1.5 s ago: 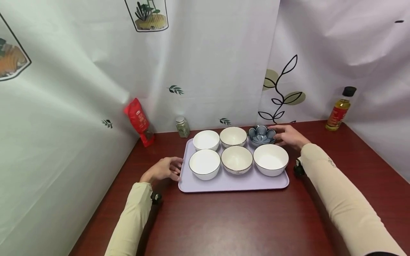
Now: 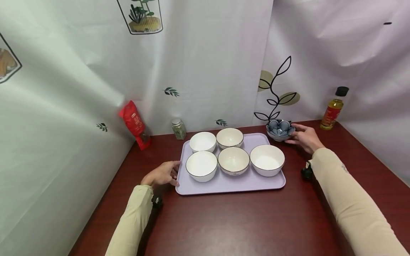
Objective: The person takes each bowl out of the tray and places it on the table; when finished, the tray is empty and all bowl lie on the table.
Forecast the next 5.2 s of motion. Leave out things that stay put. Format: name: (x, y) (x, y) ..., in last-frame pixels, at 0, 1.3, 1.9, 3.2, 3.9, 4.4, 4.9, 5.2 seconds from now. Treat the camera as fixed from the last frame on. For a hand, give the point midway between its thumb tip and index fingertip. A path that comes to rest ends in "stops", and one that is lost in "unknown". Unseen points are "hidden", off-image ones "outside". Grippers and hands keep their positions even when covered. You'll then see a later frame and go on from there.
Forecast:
white straight-sided bowl: (267, 160) (267, 160) (267, 160) (287, 154) (314, 142) (314, 133) (310, 128) (310, 127)
right hand: (292, 128) (294, 125) (275, 153) (296, 150) (327, 139) (328, 130) (326, 126) (326, 122)

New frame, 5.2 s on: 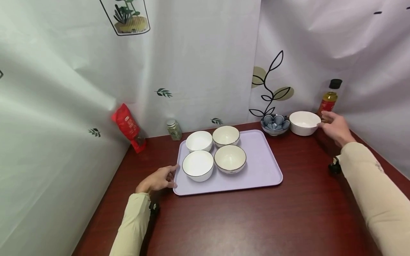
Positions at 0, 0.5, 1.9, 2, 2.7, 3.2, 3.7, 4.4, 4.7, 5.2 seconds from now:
cream floral bowl: (230, 159) (230, 159) (230, 159) (231, 158) (267, 148) (285, 146) stops
right hand: (321, 116) (276, 126) (236, 157) (238, 156) (277, 146) (295, 144) (294, 142) (283, 127) (261, 131) (239, 136)

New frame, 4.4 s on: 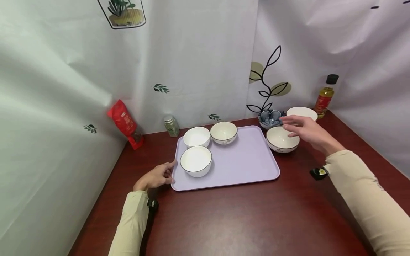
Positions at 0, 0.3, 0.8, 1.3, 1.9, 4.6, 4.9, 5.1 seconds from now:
cream floral bowl: (224, 132) (224, 132) (224, 132) (223, 133) (224, 133) hidden (317, 137) (317, 137)
right hand: (281, 122) (259, 127) (237, 132) (229, 132) (231, 131) unknown

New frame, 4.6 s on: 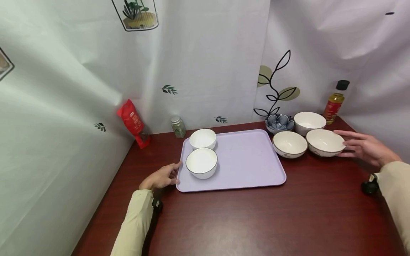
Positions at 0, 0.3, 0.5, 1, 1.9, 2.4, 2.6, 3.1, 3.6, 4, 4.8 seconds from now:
white black-rimmed bowl: (202, 163) (202, 163) (202, 163) (202, 163) (202, 163) (201, 163) (202, 163) (208, 162) (241, 163) (272, 172) (309, 174)

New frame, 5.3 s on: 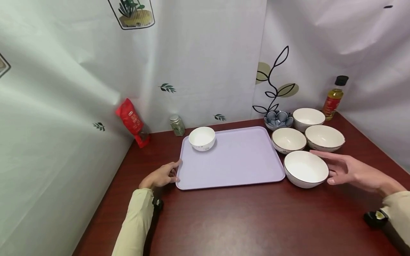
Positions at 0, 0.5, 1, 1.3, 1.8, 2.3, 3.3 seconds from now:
small white bowl: (202, 139) (202, 139) (202, 139) (202, 139) (202, 139) (201, 138) (219, 127)
right hand: (318, 167) (316, 168) (292, 143) (247, 139) (211, 135) (206, 136) (224, 122)

